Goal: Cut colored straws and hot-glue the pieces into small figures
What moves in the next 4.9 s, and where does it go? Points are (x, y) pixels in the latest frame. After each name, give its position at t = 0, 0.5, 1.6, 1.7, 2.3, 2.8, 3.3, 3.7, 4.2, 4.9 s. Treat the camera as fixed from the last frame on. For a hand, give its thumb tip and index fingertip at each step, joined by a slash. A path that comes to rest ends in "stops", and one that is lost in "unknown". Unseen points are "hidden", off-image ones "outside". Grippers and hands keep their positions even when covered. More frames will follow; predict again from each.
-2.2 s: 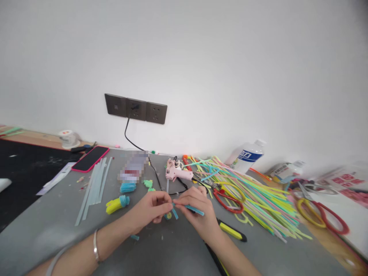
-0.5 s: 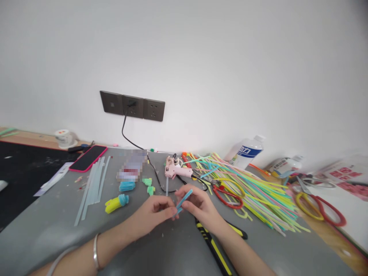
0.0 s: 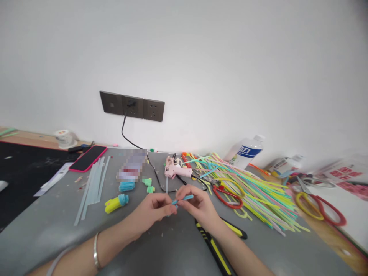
light blue pipe cleaner piece: (181, 200) (181, 199) (177, 214) (177, 209) (175, 203) (176, 197) (175, 199) (170, 203) (171, 205) (176, 195)
left hand: (179, 207)/(173, 216) (179, 205)/(174, 215) (182, 219)/(172, 221) (181, 211)/(170, 214) (173, 196)/(167, 203) (170, 199)/(171, 192) (170, 199)/(171, 199) (164, 189)/(166, 190) (166, 189)/(167, 192) (172, 198)/(168, 203)
right hand: (178, 201)/(178, 202) (177, 199)/(179, 202) (175, 214)/(181, 214) (176, 207)/(178, 208) (170, 210)/(171, 203) (181, 198)/(177, 196) (177, 200)/(176, 198) (174, 203)/(176, 201) (171, 198)/(174, 200) (173, 198)/(176, 197)

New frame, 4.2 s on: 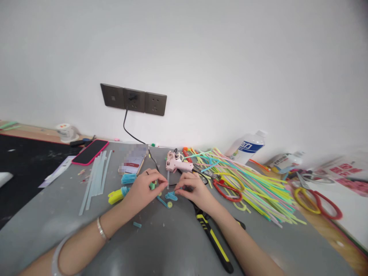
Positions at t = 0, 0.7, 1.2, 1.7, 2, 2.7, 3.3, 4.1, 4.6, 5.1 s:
light blue pipe cleaner piece: (172, 197) (177, 188) (179, 190) (178, 195) (179, 193) (181, 186) (176, 198) (174, 194) (175, 201) (176, 194)
left hand: (167, 183)/(168, 185) (173, 190)/(169, 195) (176, 193)/(172, 196) (175, 186)/(172, 192) (175, 189)/(174, 190) (176, 186)/(166, 194) (179, 198)/(166, 203) (176, 188)/(169, 197) (175, 195)/(170, 202) (176, 189)/(172, 199)
right hand: (172, 190)/(175, 192) (175, 191)/(177, 190) (175, 191)/(178, 196) (172, 195)/(177, 200) (175, 192)/(177, 194) (184, 184)/(183, 188) (178, 193)/(175, 195) (178, 189)/(175, 189) (175, 194)/(172, 196) (179, 188)/(176, 192)

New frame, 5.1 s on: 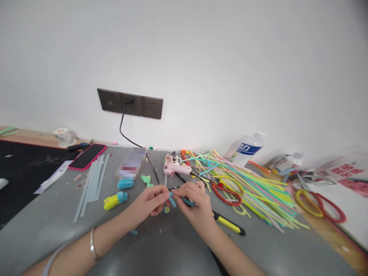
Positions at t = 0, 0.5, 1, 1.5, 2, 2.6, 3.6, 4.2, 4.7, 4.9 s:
light blue pipe cleaner piece: (173, 199) (174, 195) (171, 198) (170, 198) (170, 201) (171, 208) (177, 218) (179, 207) (181, 209) (173, 203)
left hand: (172, 194)/(169, 204) (171, 194)/(167, 209) (172, 198)/(166, 214) (172, 198)/(166, 213) (171, 194)/(164, 204) (168, 191)/(164, 203) (169, 201)/(169, 211) (170, 195)/(162, 206) (173, 205)/(171, 213) (172, 199)/(168, 209)
right hand: (176, 193)/(173, 196) (175, 192)/(172, 195) (176, 194)/(173, 201) (175, 193)/(172, 199) (175, 193)/(173, 198) (169, 198)/(172, 200) (173, 213)/(172, 216) (175, 201)/(180, 211) (174, 202)/(179, 211) (172, 201)/(175, 203)

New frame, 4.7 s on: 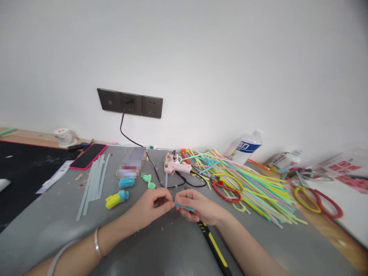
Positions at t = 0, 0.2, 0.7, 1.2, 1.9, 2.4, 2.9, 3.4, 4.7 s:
light blue pipe cleaner piece: (182, 206) (174, 200) (175, 198) (172, 202) (168, 208) (169, 203) (171, 194) stops
left hand: (174, 203)/(172, 210) (173, 197)/(170, 206) (171, 199)/(169, 206) (175, 206)/(168, 210) (175, 200)/(167, 206) (173, 191)/(167, 199) (170, 185)/(164, 194) (174, 191)/(167, 200) (175, 195)/(171, 191)
right hand: (175, 200)/(180, 208) (173, 199)/(176, 201) (173, 197)/(173, 201) (173, 203)/(173, 207) (173, 198)/(172, 200) (172, 197)/(172, 203) (172, 197)/(165, 192) (176, 193)/(169, 194) (178, 193)/(176, 194)

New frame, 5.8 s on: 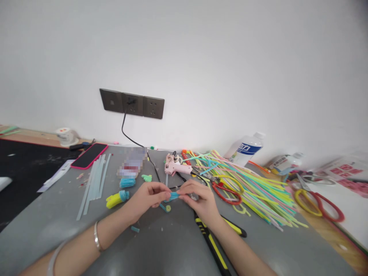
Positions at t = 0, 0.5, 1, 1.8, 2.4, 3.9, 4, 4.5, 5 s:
light blue pipe cleaner piece: (173, 196) (177, 186) (175, 188) (173, 191) (173, 193) (174, 200) (174, 199) (172, 200) (172, 202)
left hand: (173, 192)/(171, 196) (168, 200)/(163, 201) (174, 211)/(176, 211) (169, 209)/(174, 212) (165, 187)/(166, 197) (174, 200)/(174, 216) (174, 200)/(175, 215) (171, 194)/(167, 210) (164, 183)/(167, 191)
right hand: (178, 195)/(176, 196) (183, 185)/(182, 187) (181, 187)/(180, 189) (178, 189)/(177, 191) (178, 191)/(176, 192) (178, 193)/(175, 195) (178, 193)/(175, 195) (177, 194)/(174, 196) (175, 195)/(173, 196)

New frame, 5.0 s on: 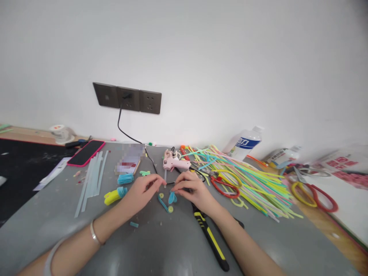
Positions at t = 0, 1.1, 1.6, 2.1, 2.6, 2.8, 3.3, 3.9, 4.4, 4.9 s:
light blue pipe cleaner piece: (171, 198) (171, 193) (172, 205) (164, 176) (162, 174) (162, 172) (169, 184) (170, 188) (168, 181) (160, 169)
light blue folded pipe cleaner piece: (175, 199) (175, 199) (175, 199) (175, 199) (170, 197) (174, 184) (174, 191) stops
pink hot glue gun: (174, 162) (174, 162) (174, 162) (174, 162) (174, 162) (174, 162) (174, 162) (174, 162) (174, 161) (182, 157)
left hand: (162, 179)/(166, 187) (172, 192)/(167, 200) (177, 205)/(167, 213) (165, 180)/(163, 190) (163, 177)/(162, 187) (163, 175)/(161, 184) (168, 185)/(162, 197) (169, 186)/(163, 196) (166, 180)/(163, 191) (156, 170)/(157, 175)
right hand: (174, 191)/(171, 192) (172, 197)/(171, 185) (173, 206)/(172, 200) (175, 184)/(179, 187) (176, 197)/(174, 198) (178, 187)/(177, 188) (177, 183)/(177, 179) (174, 187)/(176, 190) (181, 169)/(178, 160) (183, 163)/(182, 153)

